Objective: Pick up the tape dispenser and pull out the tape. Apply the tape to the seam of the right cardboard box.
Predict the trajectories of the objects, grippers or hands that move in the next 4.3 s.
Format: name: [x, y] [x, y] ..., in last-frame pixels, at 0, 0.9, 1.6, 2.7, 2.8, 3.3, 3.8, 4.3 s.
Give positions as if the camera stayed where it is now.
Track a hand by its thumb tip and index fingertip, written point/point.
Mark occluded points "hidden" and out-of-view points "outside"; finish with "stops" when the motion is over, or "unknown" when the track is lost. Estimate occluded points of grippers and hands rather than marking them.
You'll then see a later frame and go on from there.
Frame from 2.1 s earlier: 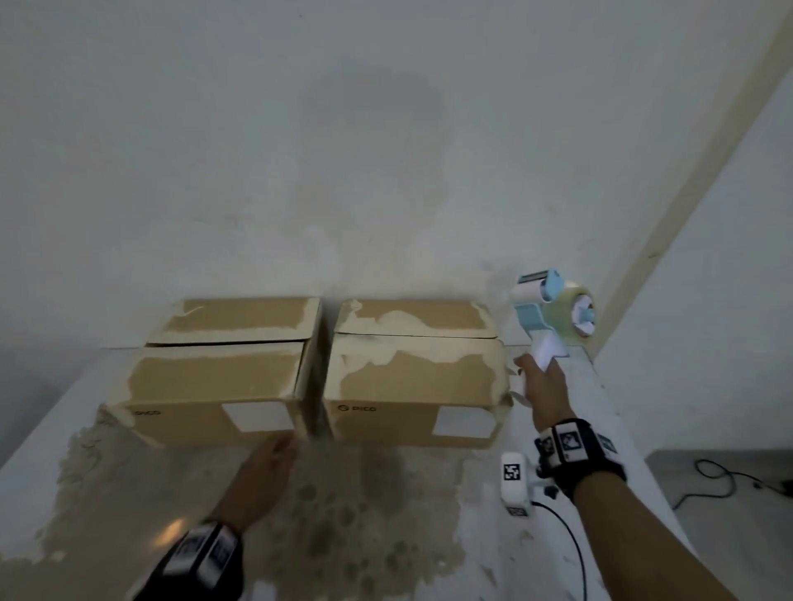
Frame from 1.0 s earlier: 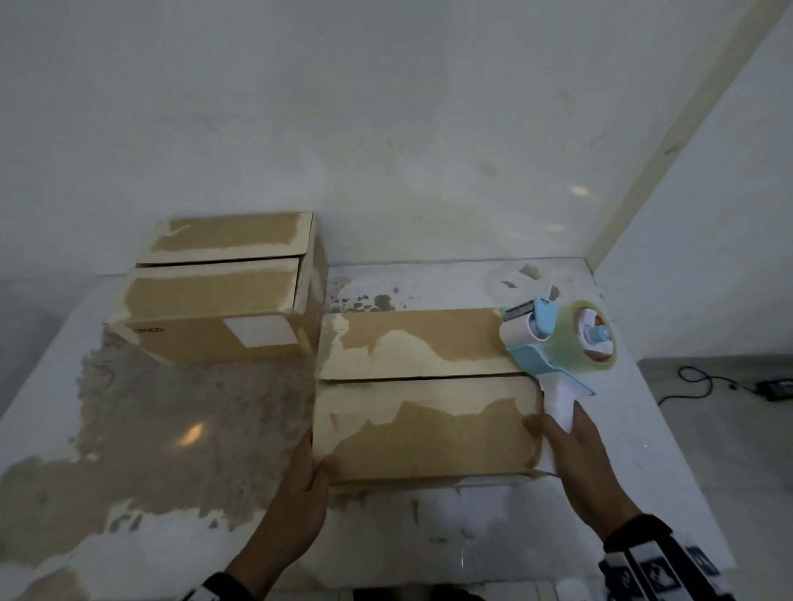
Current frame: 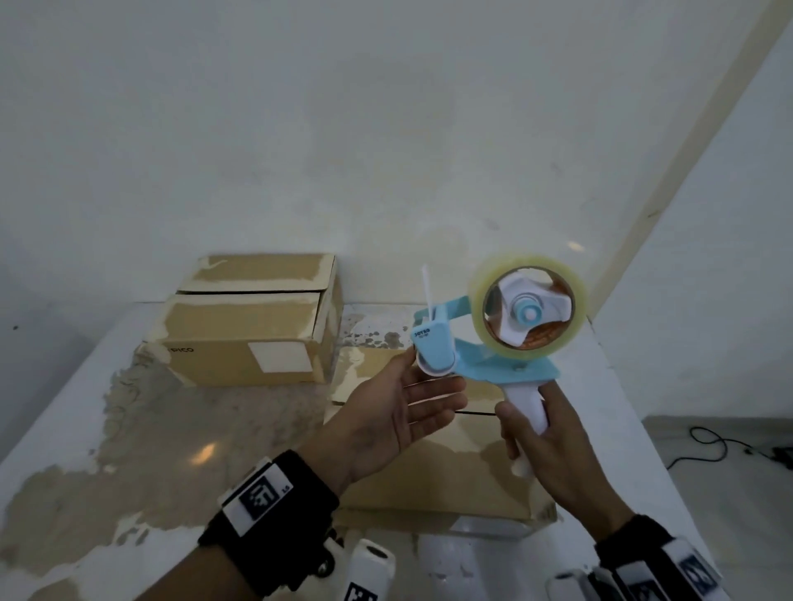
blue and white tape dispenser: [506, 347] [487, 338] [465, 342] [401, 371] [394, 376] [383, 389] [382, 394] [384, 388]
left hand: [415, 346]/[453, 372] [421, 354]/[421, 363] [393, 353]/[396, 364] [328, 385]/[325, 399] [326, 391]/[324, 406] [323, 407]/[323, 424] [321, 414]/[326, 433] [324, 439]/[346, 438]
right hand: [502, 406]/[511, 395] [483, 409]/[488, 417] [475, 407]/[478, 409] [432, 404]/[428, 388] [427, 406]/[423, 389] [421, 411]/[416, 400] [420, 412]/[415, 404] [425, 406]/[418, 404]

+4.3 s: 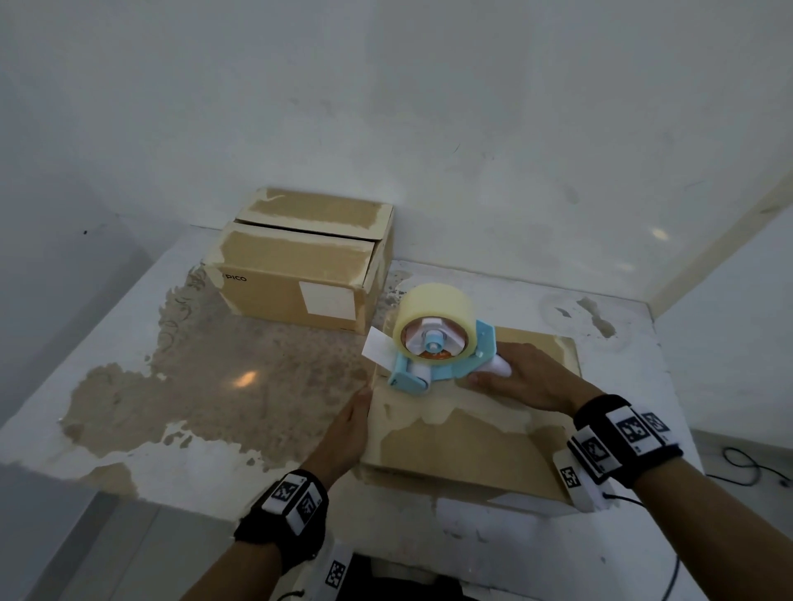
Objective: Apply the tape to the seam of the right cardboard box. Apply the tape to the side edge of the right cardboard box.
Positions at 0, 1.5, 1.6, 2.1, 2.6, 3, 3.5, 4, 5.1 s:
blue and white tape dispenser: [434, 348] [489, 364] [521, 370] [549, 381] [563, 386] [688, 416] [695, 430] [682, 434] [711, 439]
left hand: [367, 387]/[387, 390] [378, 362]/[394, 367] [379, 364]/[394, 370] [442, 404]/[428, 357] [491, 412]/[472, 362] [489, 412]/[469, 363] [577, 453]/[562, 399] [575, 452]/[564, 399] [606, 455]/[616, 416]
right hand: [475, 375]/[466, 371] [529, 388]/[514, 377] [566, 400]/[550, 387] [588, 410]/[598, 406] [603, 417]/[607, 406] [724, 466]/[737, 464] [705, 469]/[718, 468] [709, 465]/[713, 455] [666, 471]/[657, 478]

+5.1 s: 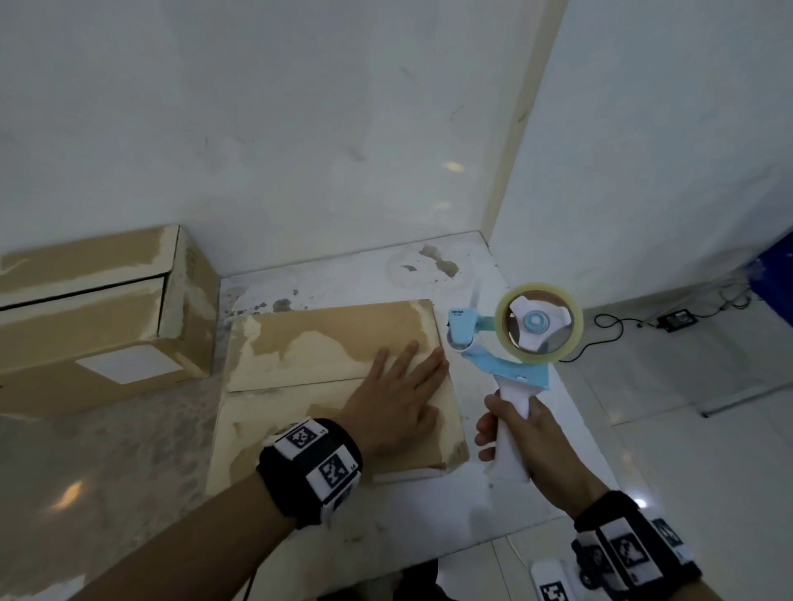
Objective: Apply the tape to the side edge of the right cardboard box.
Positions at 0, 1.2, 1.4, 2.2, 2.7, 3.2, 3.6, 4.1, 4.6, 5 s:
blue and white tape dispenser: [515, 353] [501, 306] [494, 293] [477, 283] [467, 286] [442, 279] [436, 277] [438, 281] [439, 283] [467, 318]
left hand: [439, 408]/[444, 364] [424, 269]/[437, 303] [427, 282]/[439, 289] [418, 284]/[415, 294] [395, 271]/[385, 285] [382, 273]/[379, 280] [373, 274]/[362, 284] [370, 278]/[383, 286] [367, 279]/[380, 286] [369, 280]/[383, 280]
right hand: [490, 400]/[486, 408] [479, 356]/[470, 376] [473, 344]/[473, 348] [465, 332]/[464, 364] [451, 332]/[455, 350] [432, 320]/[441, 331] [429, 319]/[435, 331] [427, 321]/[435, 338] [431, 323]/[440, 334] [452, 367]/[459, 385]

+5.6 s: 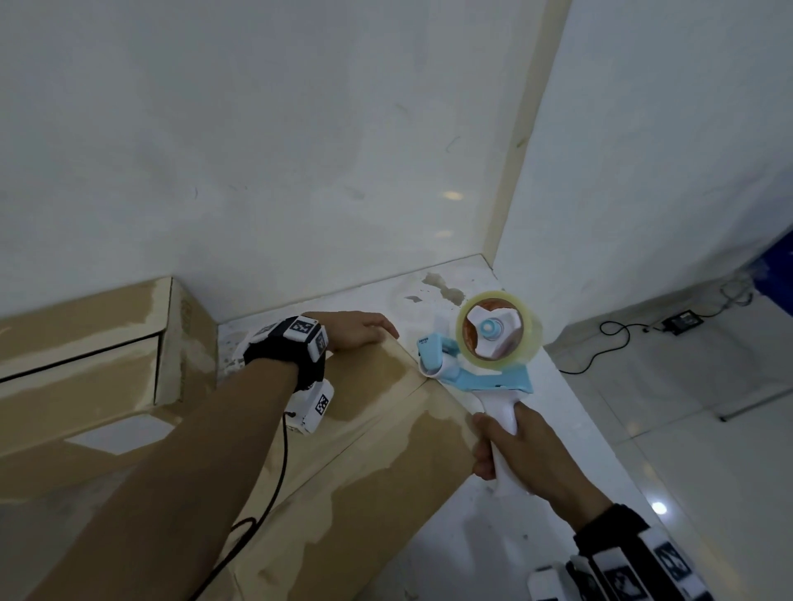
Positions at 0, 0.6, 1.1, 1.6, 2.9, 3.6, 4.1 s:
blue and white tape dispenser: [486, 364] [518, 389] [588, 471] [584, 489] [564, 508] [621, 478] [626, 460]
left hand: [381, 333]/[396, 339] [371, 325]/[394, 331] [374, 325]/[395, 333] [393, 335]/[410, 333] [481, 438]/[475, 426] [502, 467]/[500, 468] [485, 474]/[483, 464]
right hand: [477, 418]/[485, 430] [518, 443]/[533, 482] [590, 545]/[611, 589] [586, 554]/outside [581, 582]/outside [609, 540]/[622, 581] [614, 524]/[626, 564]

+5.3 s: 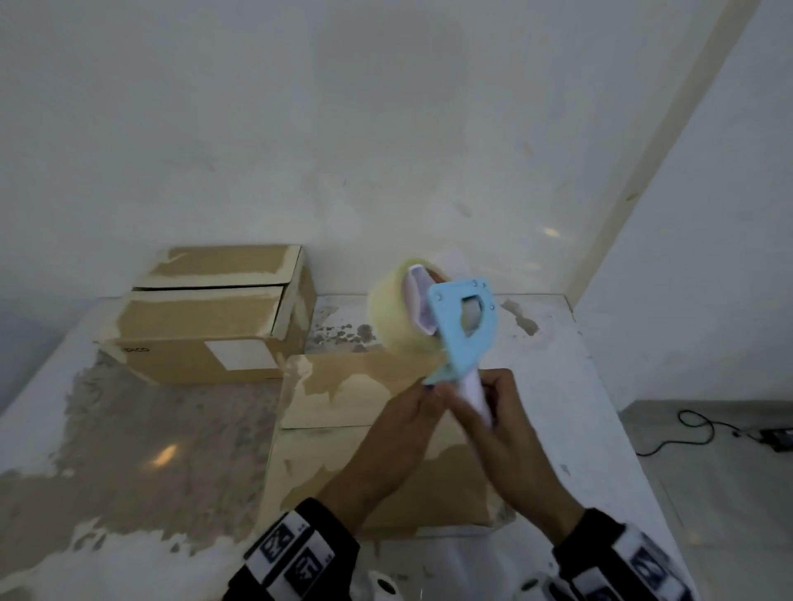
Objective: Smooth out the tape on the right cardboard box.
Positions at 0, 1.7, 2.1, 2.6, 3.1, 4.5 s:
blue and white tape dispenser: [444, 327] hidden hidden [161, 424] [180, 415] [219, 406]
right hand: [456, 402]/[465, 395] [453, 342]/[470, 353] [263, 362]/[262, 395] [262, 378]/[253, 375] [289, 349]/[287, 342] [301, 356]/[301, 364]

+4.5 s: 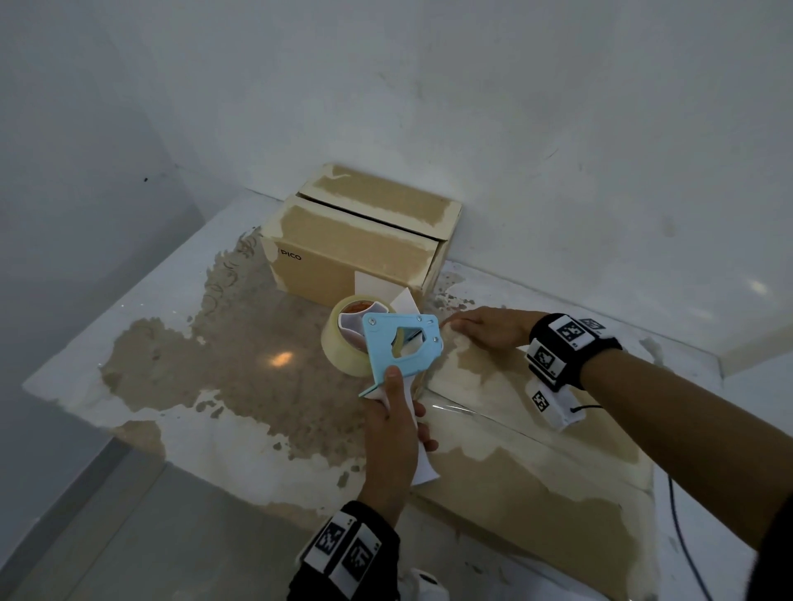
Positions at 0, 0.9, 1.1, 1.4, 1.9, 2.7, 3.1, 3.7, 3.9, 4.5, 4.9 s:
blue and white tape dispenser: [384, 347] [370, 378] [340, 431] [299, 527] [316, 538] [296, 442] [302, 422] [294, 428] [298, 422] [253, 368] [239, 332]
brown cardboard box: [533, 449] [533, 449] [533, 449] [533, 449] [533, 449] [533, 449] [533, 449] [533, 449] [533, 449] [548, 471] [553, 421]
left hand: [394, 369]/[408, 372] [366, 392]/[392, 420] [334, 452]/[364, 485] [285, 565]/outside [310, 581]/[323, 563] [287, 478]/[341, 464] [291, 468]/[337, 442] [290, 469]/[337, 443] [287, 466]/[337, 444] [238, 396]/[289, 402] [221, 352]/[262, 378]
right hand: [453, 324]/[442, 329] [461, 321]/[445, 329] [463, 319]/[446, 330] [460, 320]/[444, 329] [465, 323]/[445, 331] [454, 338]/[442, 337] [447, 369]/[429, 368] [422, 452]/[400, 450] [402, 492]/[386, 482] [382, 475]/[391, 453] [426, 417]/[449, 382]

